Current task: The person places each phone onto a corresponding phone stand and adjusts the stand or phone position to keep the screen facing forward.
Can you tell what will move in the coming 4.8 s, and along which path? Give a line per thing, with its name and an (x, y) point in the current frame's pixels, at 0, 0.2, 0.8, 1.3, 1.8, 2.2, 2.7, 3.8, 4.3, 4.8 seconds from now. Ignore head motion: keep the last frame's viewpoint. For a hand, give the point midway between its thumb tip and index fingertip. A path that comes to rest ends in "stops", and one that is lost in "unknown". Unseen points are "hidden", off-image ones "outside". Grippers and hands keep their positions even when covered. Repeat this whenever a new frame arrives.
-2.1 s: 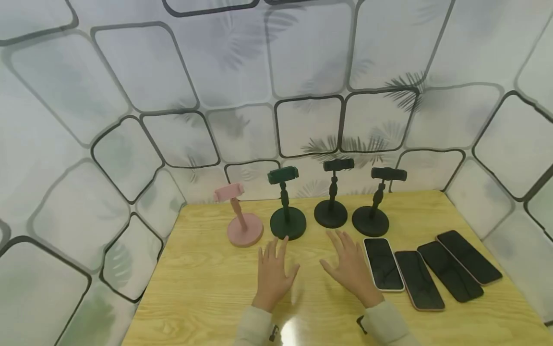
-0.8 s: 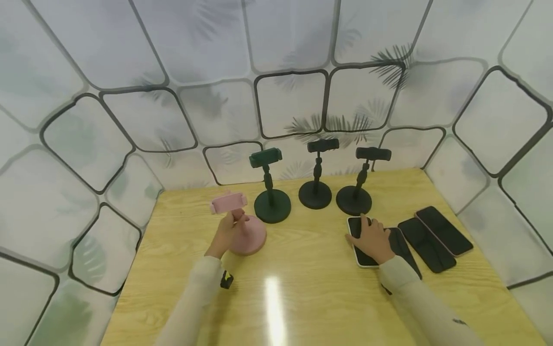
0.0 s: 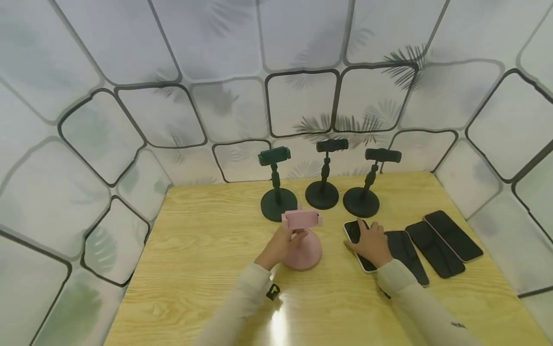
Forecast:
pink phone stand: (302, 242) (300, 242) (310, 243) (303, 252) (296, 251) (296, 250) (294, 251) (299, 254) (301, 250) (308, 249)
phone in white case: (361, 245) (360, 245) (336, 218) (315, 223) (312, 220) (312, 219) (310, 217) (310, 210) (305, 205) (305, 206)
left hand: (307, 225) (305, 221) (315, 223) (313, 225) (299, 216) (301, 218) (300, 221) (294, 221) (290, 204) (319, 214)
right hand: (353, 229) (357, 233) (337, 199) (315, 206) (312, 204) (311, 201) (307, 198) (307, 193) (304, 186) (351, 204)

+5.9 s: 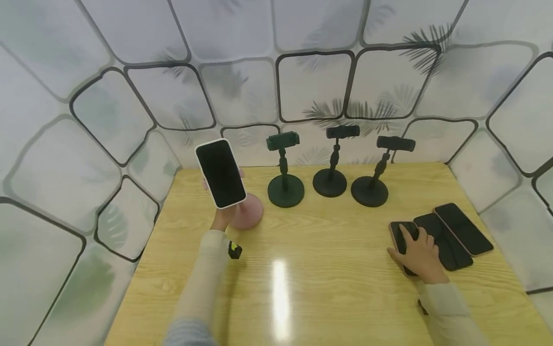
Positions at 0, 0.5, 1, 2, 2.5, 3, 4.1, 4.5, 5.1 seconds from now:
pink phone stand: (247, 210) (241, 199) (236, 192) stops
dark green phone stand: (284, 174) (284, 174) (284, 174) (292, 192) (312, 224) (313, 240) (305, 242) stops
phone in white case: (221, 173) (218, 163) (216, 156) stops
phone in pink case: (406, 242) (404, 246) (406, 249) (406, 249) (394, 226) (345, 222) (322, 218) (321, 215) (327, 208)
right hand: (394, 236) (399, 235) (403, 235) (405, 242) (389, 215) (335, 208) (324, 206) stops

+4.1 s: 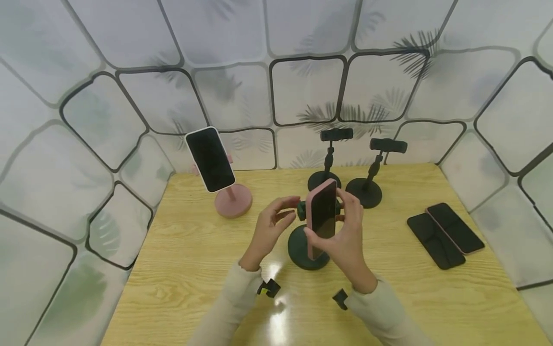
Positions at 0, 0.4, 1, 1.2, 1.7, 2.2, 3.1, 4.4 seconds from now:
phone in pink case: (321, 218) (321, 217) (325, 215) (324, 213) (323, 211) (319, 211) (320, 210) (303, 203)
left hand: (299, 207) (306, 211) (306, 214) (303, 216) (301, 217) (299, 218) (301, 213) (297, 209)
right hand: (319, 208) (320, 207) (322, 205) (322, 204) (320, 202) (318, 199) (314, 199) (366, 200)

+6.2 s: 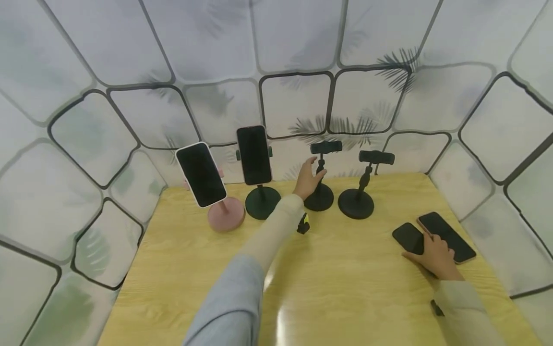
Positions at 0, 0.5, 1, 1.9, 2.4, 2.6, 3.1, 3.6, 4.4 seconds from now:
black phone stand: (321, 178) (319, 191) (315, 232) (314, 240) (312, 241) stops
black phone: (418, 247) (418, 248) (408, 245) (324, 225) (319, 220) (320, 218) (316, 216) (320, 216) (323, 213)
left hand: (319, 164) (327, 182) (322, 222) (322, 231) (321, 231) (319, 231) (313, 232) (308, 213) (303, 215)
right hand: (410, 242) (411, 243) (402, 236) (334, 212) (328, 210) (327, 208) (320, 208) (320, 207) (321, 203)

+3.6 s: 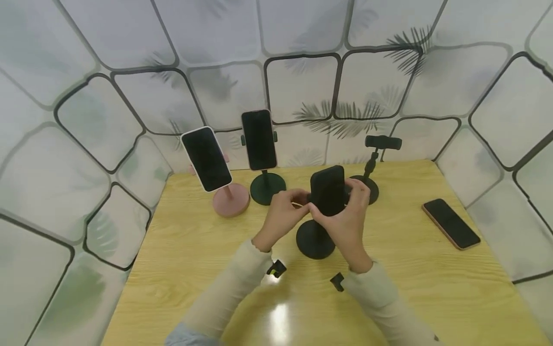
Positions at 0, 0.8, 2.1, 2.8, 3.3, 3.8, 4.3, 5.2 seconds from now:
black phone stand: (316, 231) (316, 229) (311, 228) (309, 232) (316, 234) (311, 206) (309, 182) (307, 178)
black phone: (328, 199) (329, 197) (324, 194) (319, 192) (321, 193) (313, 165) (310, 142) (310, 139)
phone in salmon-pink case: (451, 224) (451, 224) (451, 224) (451, 224) (451, 224) (449, 222) (446, 224) (427, 241)
left hand: (313, 199) (308, 202) (308, 200) (303, 199) (314, 212) (308, 188) (309, 164) (368, 165)
right hand: (326, 193) (326, 190) (321, 182) (346, 179) (444, 202) (446, 215) (442, 222) (421, 236)

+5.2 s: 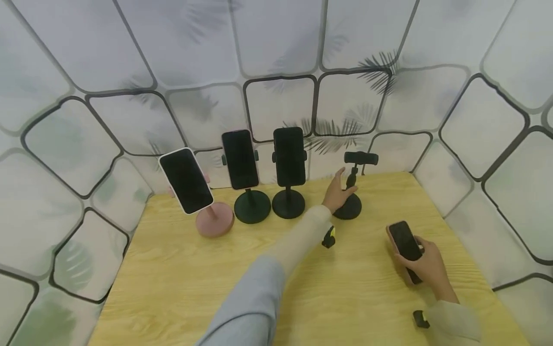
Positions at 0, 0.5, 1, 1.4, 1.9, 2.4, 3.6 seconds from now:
black phone stand with side screw: (350, 185) (347, 194) (341, 228) (339, 235) (340, 240) (336, 243) (329, 247)
phone in salmon-pink case: (406, 252) (401, 238) (381, 228) (362, 223) (362, 218) (360, 217) (356, 216)
left hand: (349, 178) (354, 184) (349, 219) (330, 211) (344, 214) (339, 220) (334, 218)
right hand: (403, 246) (395, 231) (377, 216) (360, 215) (360, 211) (357, 211) (354, 205)

